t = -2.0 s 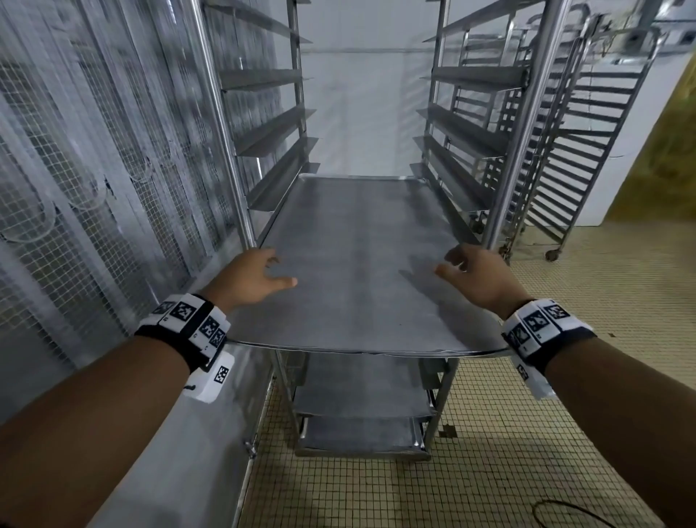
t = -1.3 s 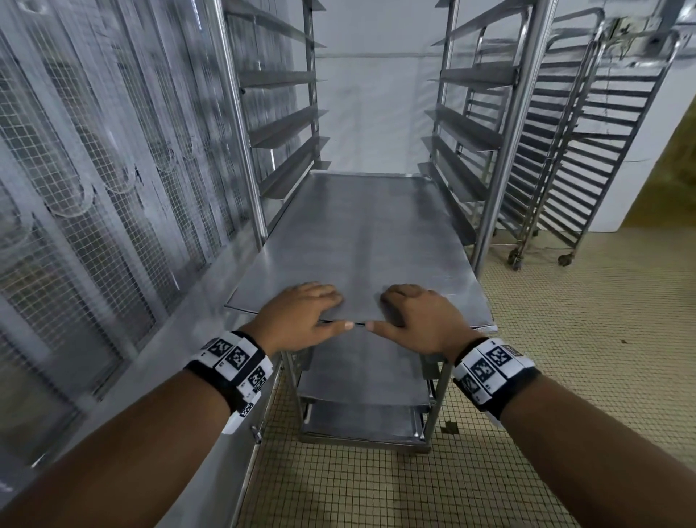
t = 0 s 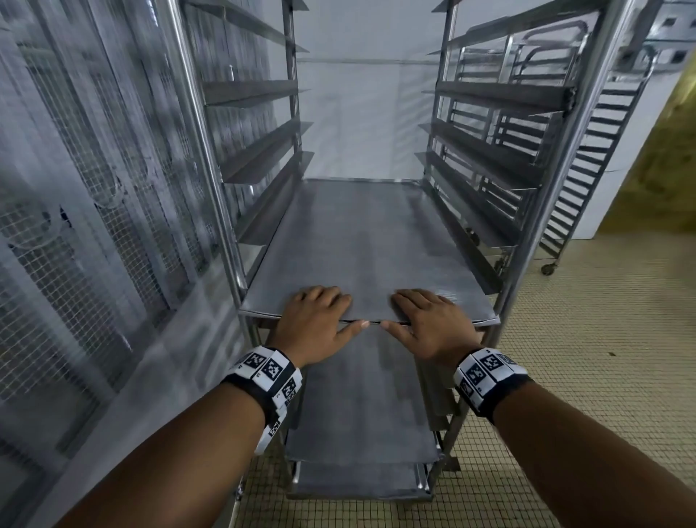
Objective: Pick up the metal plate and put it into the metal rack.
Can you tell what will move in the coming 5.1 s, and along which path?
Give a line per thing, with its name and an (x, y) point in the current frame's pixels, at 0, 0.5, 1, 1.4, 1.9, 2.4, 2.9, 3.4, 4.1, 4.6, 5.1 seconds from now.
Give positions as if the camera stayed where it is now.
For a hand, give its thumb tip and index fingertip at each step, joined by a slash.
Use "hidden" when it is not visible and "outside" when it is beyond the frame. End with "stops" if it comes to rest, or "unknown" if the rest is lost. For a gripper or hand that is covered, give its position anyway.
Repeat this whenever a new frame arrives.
flat metal baking tray: (365, 240) (358, 220) (356, 219) (358, 231) (423, 251) hidden hidden hidden hidden hidden hidden
left hand: (363, 323)/(345, 305) (362, 293)/(347, 282) (362, 293)/(347, 281) (385, 314)/(378, 300) outside unknown
right hand: (384, 322)/(394, 300) (381, 291)/(391, 272) (381, 288)/(390, 270) (413, 324)/(423, 307) outside unknown

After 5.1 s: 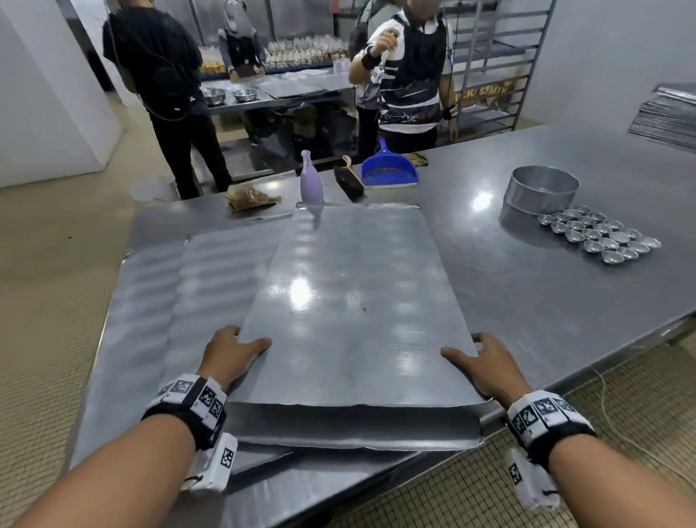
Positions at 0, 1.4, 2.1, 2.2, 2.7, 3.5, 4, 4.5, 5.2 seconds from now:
flat metal baking tray: (359, 296) (377, 293) (455, 278) (461, 278) (479, 276) (501, 271) (495, 279) (509, 286) (514, 289)
flat metal baking tray: (353, 428) (384, 428) (490, 397) (504, 395) (521, 403) (534, 400) (537, 408) (536, 410) (524, 404)
left hand: (272, 339)/(256, 341) (290, 360)/(288, 350) (417, 357)/(405, 354) (433, 352)/(419, 355) (448, 347)/(439, 354) (576, 417)/(531, 388) (570, 415)/(540, 398) (569, 412)/(548, 411) (516, 420)/(470, 415)
right hand: (442, 350)/(465, 342) (468, 339)/(472, 330) (553, 298)/(552, 293) (561, 298)/(558, 293) (573, 298)/(572, 294) (609, 398)/(568, 363) (594, 399)/(579, 377) (595, 398)/(597, 388) (630, 347)/(618, 327)

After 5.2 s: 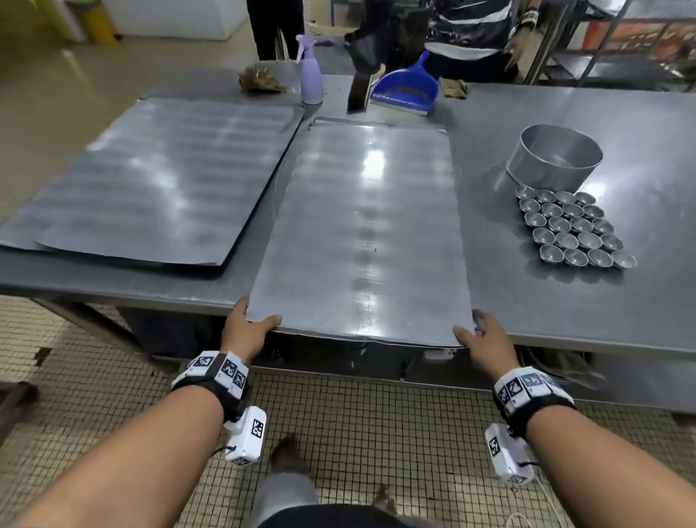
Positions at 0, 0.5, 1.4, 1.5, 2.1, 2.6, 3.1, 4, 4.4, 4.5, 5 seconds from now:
flat metal baking tray: (370, 223) (376, 252) (376, 269) (375, 268) (378, 284) (381, 296) (380, 299) (379, 297) (381, 303) (383, 297) (319, 172)
flat metal baking tray: (364, 343) (374, 390) (372, 428) (372, 429) (375, 459) (383, 484) (388, 493) (391, 493) (393, 491) (395, 487) (351, 373)
left hand: (280, 318)/(255, 300) (289, 373)/(273, 313) (283, 326)/(261, 312) (283, 320)/(264, 312) (282, 343)/(268, 333) (285, 342)/(269, 335) (281, 348)/(267, 342) (275, 353)/(270, 362) (272, 345)/(265, 353) (271, 341)/(265, 349) (180, 241)/(175, 254)
right hand: (454, 329)/(471, 312) (473, 374)/(485, 327) (470, 326)/(478, 342) (473, 324)/(480, 346) (476, 349)/(482, 342) (483, 360)/(487, 354) (486, 350)/(488, 343) (492, 352)/(491, 368) (496, 346)/(505, 368) (498, 342)/(499, 354) (465, 214)/(472, 228)

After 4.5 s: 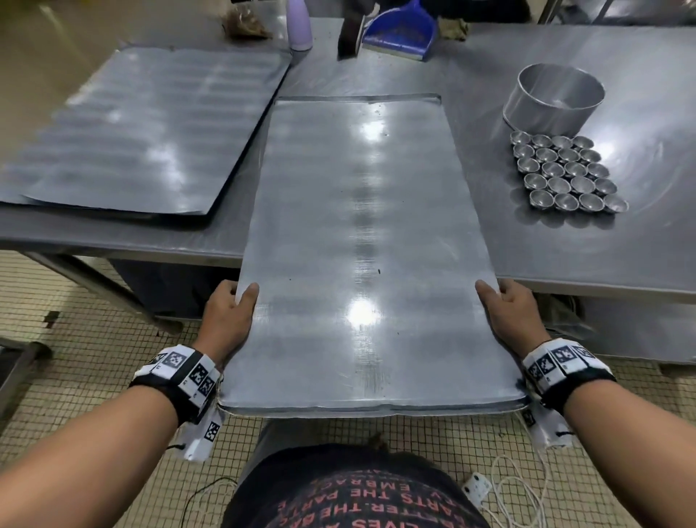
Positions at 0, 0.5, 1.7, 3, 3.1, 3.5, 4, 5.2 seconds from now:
flat metal baking tray: (364, 240) (289, 100) outside outside outside outside outside outside
flat metal baking tray: (373, 413) (328, 306) outside outside outside outside outside outside
left hand: (255, 283)/(250, 292) (151, 175)/(150, 191) unknown
right hand: (478, 282)/(479, 294) (441, 144)/(451, 162) outside outside outside outside outside outside

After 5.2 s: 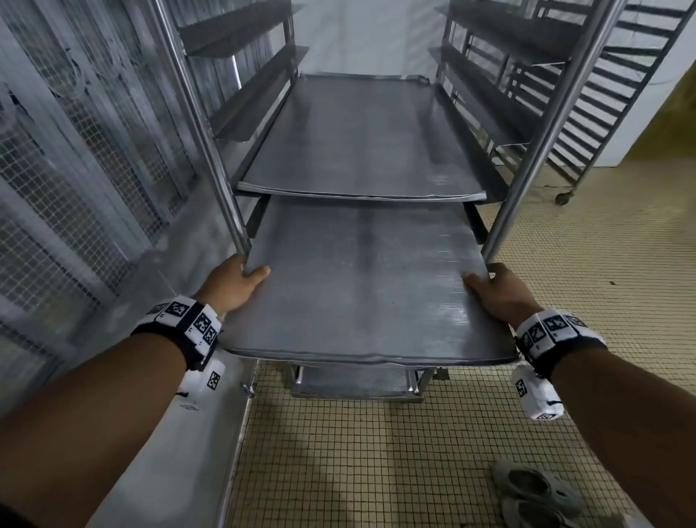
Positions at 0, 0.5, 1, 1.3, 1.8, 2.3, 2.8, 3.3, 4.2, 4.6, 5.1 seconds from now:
flat metal baking tray: (368, 267) (364, 265) (363, 270) (367, 255) (371, 241) (367, 228) (359, 222) (359, 219) (425, 217) hidden hidden
left hand: (270, 265)/(260, 271) (333, 338)/(320, 306) (343, 359)/(322, 317) (349, 338)/(322, 299) (353, 306)/(324, 278) (351, 272)/(324, 251) (346, 250)/(323, 232) (346, 235)/(325, 220) (574, 448)/(564, 434) outside outside
right hand: (465, 271)/(480, 272) (399, 337)/(415, 317) (393, 360)/(416, 317) (395, 335)/(422, 289) (393, 306)/(420, 277) (389, 272)/(413, 251) (380, 248)/(403, 230) (380, 234)/(402, 220) (635, 478)/(640, 488) outside unknown

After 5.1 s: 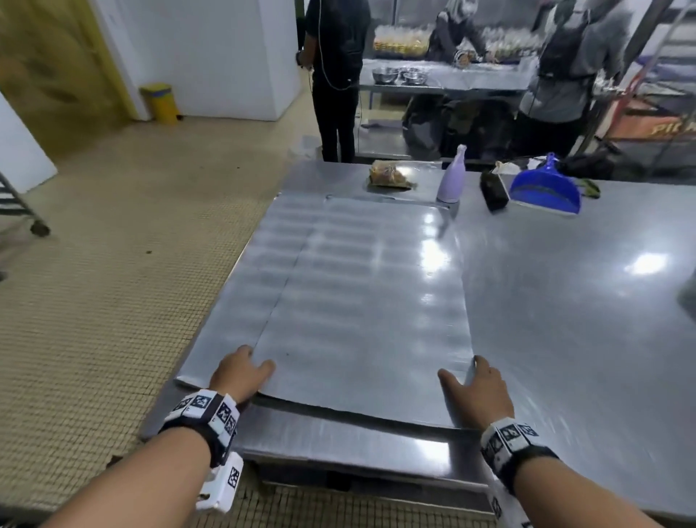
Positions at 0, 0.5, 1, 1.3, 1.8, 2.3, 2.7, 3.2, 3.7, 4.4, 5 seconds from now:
flat metal baking tray: (370, 299) (366, 305) (322, 275) (312, 271) (316, 275) (317, 276) (319, 271) (316, 287) (302, 307) (298, 340) (342, 369)
flat metal baking tray: (250, 283) (250, 283) (250, 283) (250, 283) (250, 283) (250, 283) (250, 283) (303, 405) (289, 441) (286, 489) outside
left hand: (273, 361)/(252, 352) (274, 353)/(259, 347) (225, 327)/(211, 320) (217, 318)/(203, 314) (219, 325)/(213, 319) (224, 330)/(219, 327) (266, 384)/(251, 358) (267, 398)/(250, 392) (239, 438)/(219, 430) (167, 443)/(158, 421) (212, 495)/(207, 456)
right hand: (444, 373)/(466, 365) (446, 363)/(464, 360) (392, 328)/(401, 327) (376, 313)/(384, 312) (379, 327)/(392, 336) (393, 338)/(397, 342) (337, 376)/(353, 370) (331, 403)/(345, 401) (309, 449)/(329, 445) (367, 475)/(413, 449) outside/(468, 479)

